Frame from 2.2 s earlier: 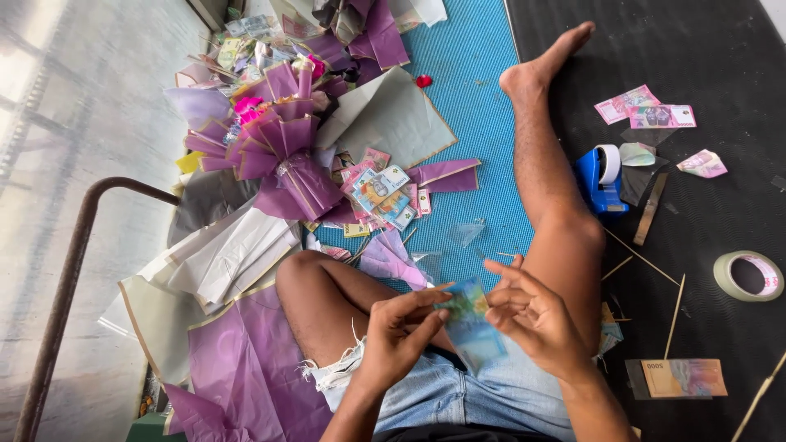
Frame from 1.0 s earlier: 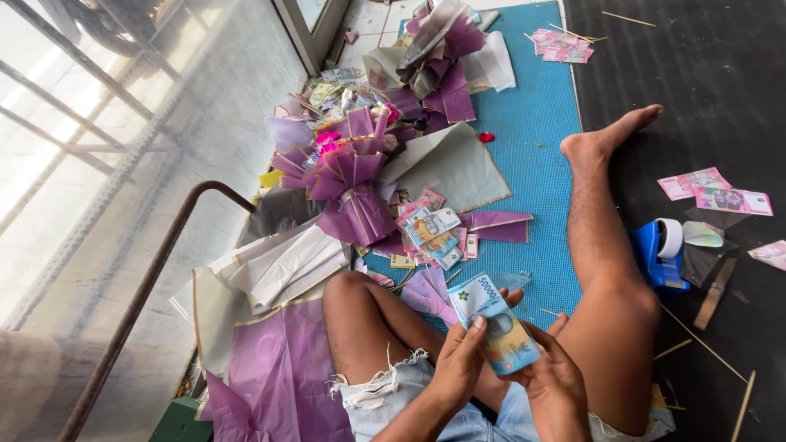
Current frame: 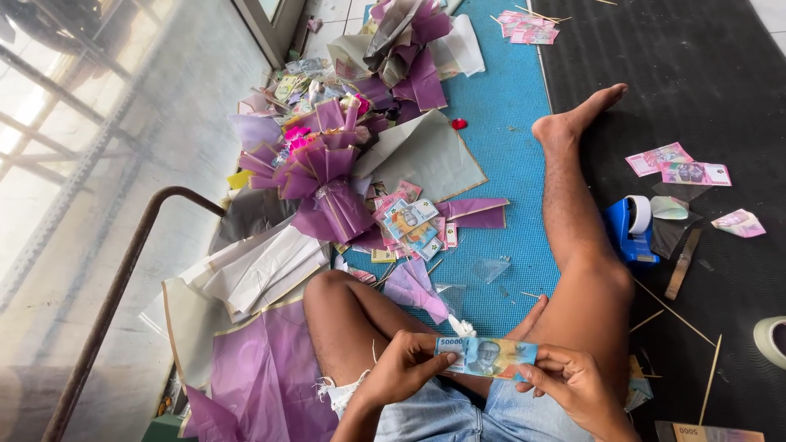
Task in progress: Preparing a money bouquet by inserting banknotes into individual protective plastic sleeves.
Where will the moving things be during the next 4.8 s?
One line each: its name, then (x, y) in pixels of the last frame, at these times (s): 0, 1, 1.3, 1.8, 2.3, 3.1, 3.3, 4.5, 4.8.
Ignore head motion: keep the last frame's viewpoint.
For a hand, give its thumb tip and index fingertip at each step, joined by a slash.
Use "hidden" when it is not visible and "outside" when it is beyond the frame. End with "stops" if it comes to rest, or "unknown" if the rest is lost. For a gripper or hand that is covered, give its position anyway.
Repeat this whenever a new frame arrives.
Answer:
blue 50000 banknote in plastic sleeve: (486, 357) (495, 359) (453, 357) (450, 359) (453, 362) (470, 348) (473, 321) (486, 313) (484, 312)
left hand: (458, 355)/(439, 374) (492, 341)/(500, 322) (445, 340)/(444, 330) (440, 342)/(437, 332) (443, 344)/(440, 334) (459, 331)/(456, 332) (459, 305)/(459, 312) (468, 320)/(456, 316) (472, 322)/(461, 318)
right hand: (523, 365)/(513, 347) (586, 311)/(573, 295) (655, 249)/(659, 251) (645, 257)/(651, 258) (643, 263)/(667, 268) (667, 292)/(669, 289) (638, 302)/(642, 296) (494, 326)/(494, 320) (496, 324)/(497, 320)

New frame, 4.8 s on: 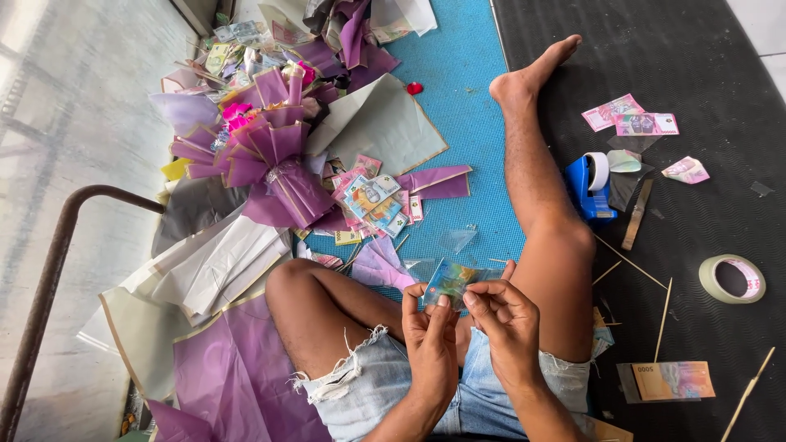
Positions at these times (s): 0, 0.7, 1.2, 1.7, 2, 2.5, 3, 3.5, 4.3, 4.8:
blue 50000 banknote in plastic sleeve: (456, 287) (461, 298) (458, 296) (445, 287) (433, 293) (440, 304) (473, 362) (460, 361) (466, 374) (462, 379)
left hand: (444, 298)/(433, 296) (448, 310)/(438, 303) (425, 293)/(408, 283) (406, 285)/(391, 260) (407, 280)/(428, 264) (413, 297)/(424, 280) (413, 348)/(428, 342) (421, 357)/(423, 357) (421, 365)/(440, 357) (423, 357)/(444, 346)
right hand: (468, 297)/(469, 294) (464, 299)/(484, 280) (511, 288)/(495, 267) (466, 302)/(463, 300) (474, 300)/(460, 297) (468, 309)/(466, 308) (493, 358)/(483, 341) (494, 360)/(484, 349) (505, 371)/(495, 365) (505, 370)/(491, 359)

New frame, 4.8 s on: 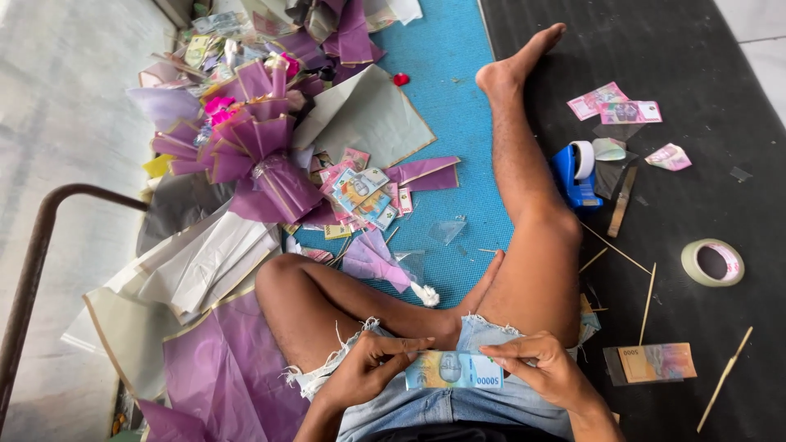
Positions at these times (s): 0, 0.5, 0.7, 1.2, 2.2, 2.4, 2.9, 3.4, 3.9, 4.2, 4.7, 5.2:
blue 50000 banknote in plastic sleeve: (454, 371) (454, 342) (443, 335) (353, 200) stops
clear plastic sleeve: (411, 264) (411, 264) (411, 264) (411, 264) (408, 260) (418, 260) (426, 266) (435, 288) (434, 282) (444, 294) (458, 325) (413, 312)
left hand: (415, 351)/(436, 338) (411, 354)/(424, 348) (397, 342)/(405, 346) (313, 309)/(297, 288) (401, 277)/(391, 252) (399, 286)/(392, 260) (407, 287)/(405, 278) (410, 287)/(411, 270) (416, 293)/(414, 263) (438, 301)/(441, 273) (450, 335)/(482, 318) (407, 312)/(412, 297)
right hand: (497, 360)/(483, 350) (491, 345)/(481, 320) (476, 332)/(469, 322) (399, 211)/(399, 197) (424, 255)/(426, 247) (436, 260)/(434, 255) (410, 290)/(412, 275) (450, 255)/(445, 258) (458, 267)/(453, 265) (469, 271)/(466, 278) (478, 301)/(474, 311) (610, 325)/(604, 307)

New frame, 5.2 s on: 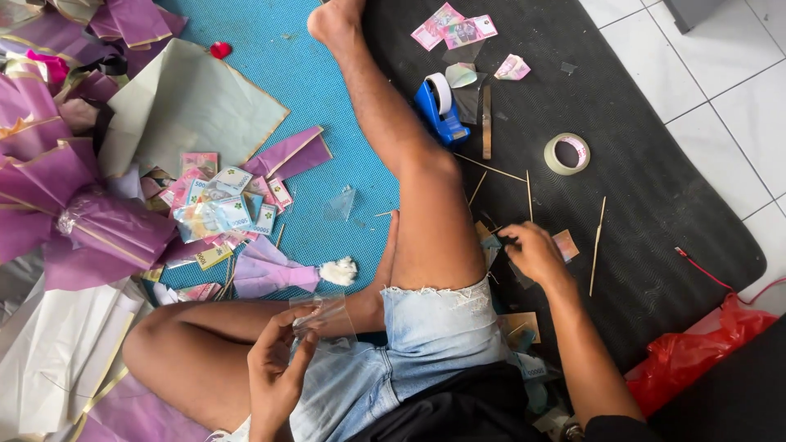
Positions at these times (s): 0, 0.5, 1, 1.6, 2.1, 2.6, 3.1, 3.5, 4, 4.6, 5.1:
blue 50000 banknote: (490, 248) (516, 234) (431, 251) (367, 309) (366, 312) (350, 303) (360, 303) (373, 309) (357, 316) (363, 316) (354, 307)
clear plastic sleeve: (323, 324) (322, 324) (343, 325) (309, 263) (315, 266) (300, 272) (311, 268) (292, 292) (301, 301) (317, 292) (324, 276)
left hand: (313, 333)/(313, 313) (311, 333)/(309, 313) (327, 311)/(309, 284) (336, 323)/(268, 277) (327, 314)/(282, 274) (314, 303)/(273, 276) (319, 299)/(287, 274) (319, 320)/(257, 296) (332, 334)/(273, 318) (333, 323)/(305, 284) (343, 315)/(323, 278)
right hand: (508, 247)/(499, 233) (522, 251)/(525, 248) (448, 268)/(451, 265) (401, 300)/(396, 308) (393, 317)/(388, 321) (373, 327)/(354, 312) (367, 330)/(358, 304) (377, 311)/(369, 297) (371, 317)/(354, 298) outside outside

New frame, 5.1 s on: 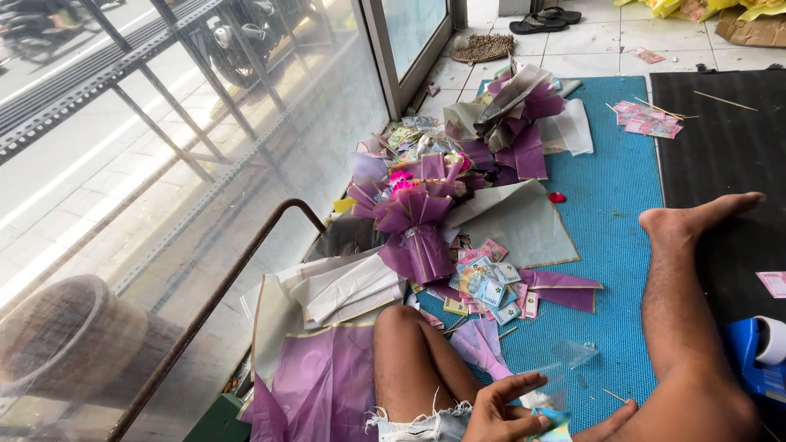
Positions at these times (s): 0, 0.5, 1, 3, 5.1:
blue 50000 banknote: (553, 425) (548, 431) (544, 415) (570, 389) hidden
clear plastic sleeve: (548, 378) (546, 400) (541, 387) (563, 338) (539, 364)
left hand: (548, 416)/(546, 379) (545, 427)/(549, 392) (533, 412)/(538, 380) (534, 365)/(533, 334) (512, 376)/(522, 355)
right hand: (661, 172)/(739, 201) (750, 188)/(735, 197) (722, 183)/(691, 203) (753, 187)/(750, 196) unknown

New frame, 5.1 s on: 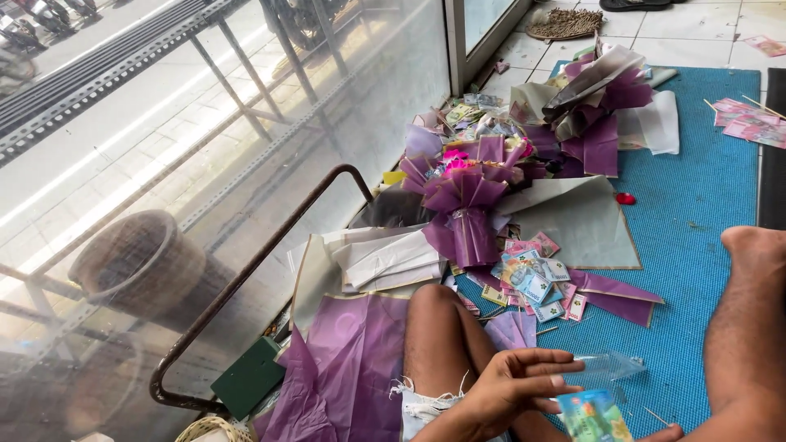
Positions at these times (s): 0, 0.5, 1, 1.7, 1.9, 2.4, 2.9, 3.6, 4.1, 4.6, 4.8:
blue 50000 banknote: hidden hidden (706, 404) (721, 393) (697, 396) (677, 403) (640, 402) (614, 406) (617, 422) (606, 426) (604, 425)
clear plastic sleeve: (592, 372) (564, 373) (591, 367) (608, 405) (600, 401) (587, 410) (579, 417) (582, 424) (580, 427) (581, 436) (579, 435)
left hand: (560, 378)/(573, 359) (561, 385)/(570, 374) (586, 384)/(584, 361) (614, 412)/(618, 391) (610, 410)/(606, 378) (609, 419)/(604, 391) (605, 426)/(600, 389) (599, 431)/(596, 388) (601, 439)/(606, 394) (589, 428)/(607, 391) (585, 431)/(605, 393)

